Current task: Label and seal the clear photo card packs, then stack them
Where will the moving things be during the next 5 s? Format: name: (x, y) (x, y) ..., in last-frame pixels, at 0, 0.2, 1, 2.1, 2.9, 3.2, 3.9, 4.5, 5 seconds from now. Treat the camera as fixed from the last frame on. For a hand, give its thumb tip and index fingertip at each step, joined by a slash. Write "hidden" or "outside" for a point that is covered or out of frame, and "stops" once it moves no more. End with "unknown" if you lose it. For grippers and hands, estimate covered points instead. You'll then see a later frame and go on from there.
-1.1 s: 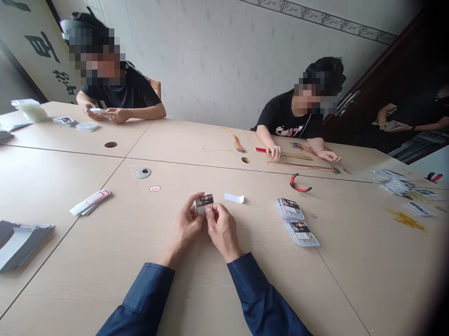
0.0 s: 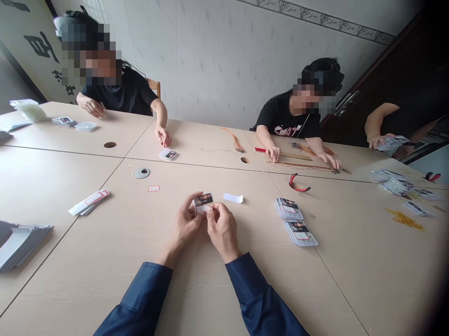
clear photo card pack with red-bordered label: (204, 203) (205, 204) (206, 204) (201, 203) (272, 223) (303, 229) (303, 230) (290, 213) (292, 211)
left hand: (210, 208)/(203, 194) (210, 209)/(203, 194) (211, 211)/(205, 195) (200, 205)/(197, 190) (202, 201)/(205, 195) (203, 202)/(206, 197) (206, 202)/(207, 197) stops
right hand: (210, 208)/(208, 209) (211, 207)/(210, 209) (213, 208)/(212, 211) (211, 205)/(206, 203) (287, 230)/(282, 224) (319, 234)/(319, 230) (296, 233)/(312, 224) (284, 220)/(296, 208) (286, 219)/(303, 209)

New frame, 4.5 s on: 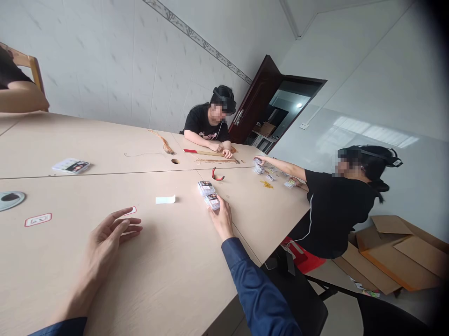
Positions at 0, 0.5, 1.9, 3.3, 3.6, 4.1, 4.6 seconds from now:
white label backing strip: (166, 200) (166, 200) (165, 212) (138, 221) (133, 219) (131, 234) hidden
left hand: (133, 216)/(134, 209) (134, 215)/(134, 208) (134, 216)/(134, 218) (136, 223)/(128, 212) (130, 222)/(124, 218) (131, 244)/(132, 233) unknown
right hand: (210, 208)/(217, 196) (211, 206)/(221, 195) (169, 205)/(166, 201) (153, 213)/(151, 216) (150, 215)/(150, 219) (140, 227)/(136, 225) (138, 228)/(132, 232)

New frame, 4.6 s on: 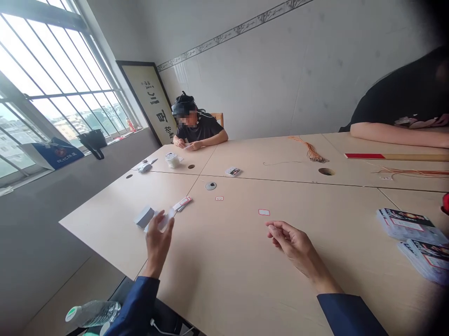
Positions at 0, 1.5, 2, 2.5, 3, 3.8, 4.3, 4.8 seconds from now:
clear photo card pack: (234, 172) (234, 172) (234, 172) (240, 182) (241, 187) (271, 207) (277, 215) (284, 216)
left hand: (173, 218)/(166, 212) (193, 196)/(191, 190) (229, 178)/(231, 173) (238, 184)/(237, 179) (243, 195)/(236, 181) (275, 218)/(258, 195) (272, 221)/(273, 212) (282, 224)/(272, 205)
right hand: (270, 225)/(265, 227) (273, 227)/(275, 239) (273, 224)/(276, 238) (272, 221)/(273, 233) (274, 220)/(271, 229) (285, 214)/(278, 212) (288, 215)/(283, 213) (282, 220)/(288, 212)

